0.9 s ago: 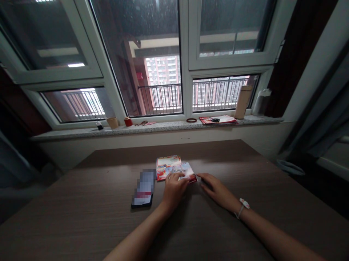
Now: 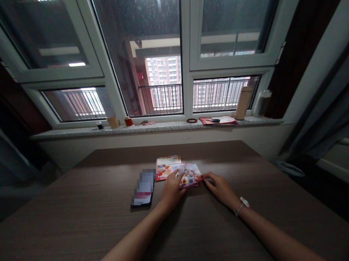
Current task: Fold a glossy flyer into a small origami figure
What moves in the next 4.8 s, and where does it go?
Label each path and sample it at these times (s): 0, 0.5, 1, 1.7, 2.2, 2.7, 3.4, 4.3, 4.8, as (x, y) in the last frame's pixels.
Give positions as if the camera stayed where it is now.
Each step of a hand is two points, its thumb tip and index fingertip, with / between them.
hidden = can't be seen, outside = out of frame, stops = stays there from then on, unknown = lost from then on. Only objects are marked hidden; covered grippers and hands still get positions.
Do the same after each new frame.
colorful glossy flyer: (187, 175) (198, 170) (200, 172) (200, 178) stops
colorful glossy flyer: hidden (177, 173) (171, 169) (169, 167) stops
left hand: (184, 188)/(184, 173) (184, 184)/(179, 175) (182, 179)/(180, 169) (181, 180)/(179, 173) (194, 179)/(194, 170) (197, 182)/(195, 172) (199, 184)/(198, 172) (197, 184)/(194, 172) (199, 194)/(198, 180)
right hand: (206, 181)/(201, 180) (211, 177)/(210, 178) (207, 182)/(205, 178) (205, 186)/(201, 178) (206, 179)/(201, 171) (203, 182)/(199, 173) (202, 183)/(204, 168) (204, 184)/(207, 170) (204, 194)/(199, 178)

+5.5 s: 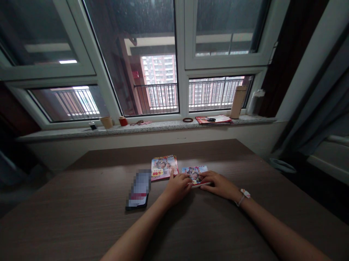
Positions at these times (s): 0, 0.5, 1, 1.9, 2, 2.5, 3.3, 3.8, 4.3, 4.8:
left hand: (192, 184)/(193, 183) (192, 184)/(191, 174) (190, 183)/(192, 183) (193, 185)/(193, 178) stops
right hand: (202, 187)/(199, 185) (204, 178)/(204, 179) (203, 181)/(200, 181) (202, 182)/(198, 178) (202, 182)/(198, 178) (201, 181)/(198, 176) (205, 180)/(207, 181) stops

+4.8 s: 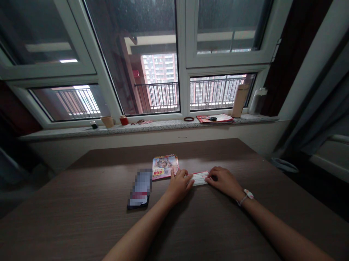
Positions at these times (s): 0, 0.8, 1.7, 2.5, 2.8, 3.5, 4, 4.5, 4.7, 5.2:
right hand: (207, 178)/(209, 179) (207, 178)/(209, 179) (205, 181)/(206, 177) (205, 179)/(206, 177) (206, 180)/(206, 177) (205, 180)/(206, 177) (206, 180)/(206, 177) (206, 180)/(206, 176) (205, 179)/(207, 177) (201, 183)/(208, 178)

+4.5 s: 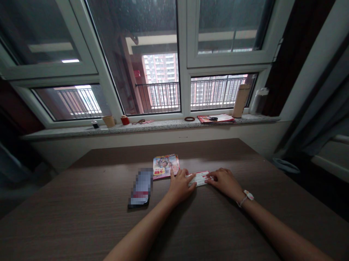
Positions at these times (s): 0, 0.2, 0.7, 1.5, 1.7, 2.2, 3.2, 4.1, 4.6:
right hand: (206, 180)/(207, 176) (206, 179)/(207, 177) (202, 183)/(209, 178) (214, 182)/(208, 173) (216, 182)/(208, 173) (206, 179)/(202, 171) (204, 185)/(201, 175) (205, 194)/(202, 173) (205, 192)/(202, 183)

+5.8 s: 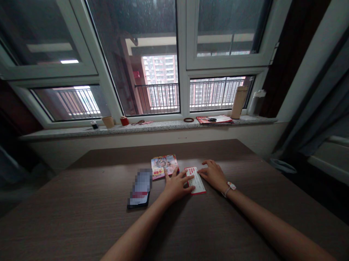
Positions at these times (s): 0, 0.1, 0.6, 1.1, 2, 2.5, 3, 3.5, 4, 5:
right hand: (200, 173)/(198, 172) (199, 171)/(197, 171) (198, 168)/(197, 167) (198, 169)/(197, 169) (203, 186)/(199, 175) (207, 194)/(200, 176) (205, 185)/(204, 183) (202, 179)/(201, 180) (199, 171)/(199, 172) (199, 171)/(200, 171)

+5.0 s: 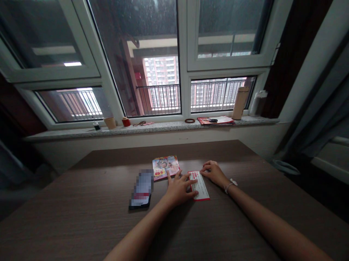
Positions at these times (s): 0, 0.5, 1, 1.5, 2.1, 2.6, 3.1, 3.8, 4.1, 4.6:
colorful glossy flyer: (198, 186) (198, 186) (198, 186) (198, 186) (198, 184) (198, 185) (199, 184) (195, 180) (196, 179) (197, 178)
left hand: (198, 194)/(197, 182) (198, 194)/(197, 182) (198, 194)/(197, 182) (198, 194)/(197, 182) (198, 193)/(197, 181) (198, 193)/(197, 181) (198, 193)/(197, 181) (195, 187)/(194, 176) (193, 186)/(194, 176) (187, 182)/(186, 179)
right hand: (201, 172)/(202, 172) (204, 181)/(205, 181) (207, 193)/(209, 193) (209, 201)/(209, 198) (205, 185)/(206, 186) (201, 173)/(202, 174) (201, 168)/(200, 169) (200, 188)/(197, 180) (200, 191)/(197, 179) (202, 187)/(198, 178)

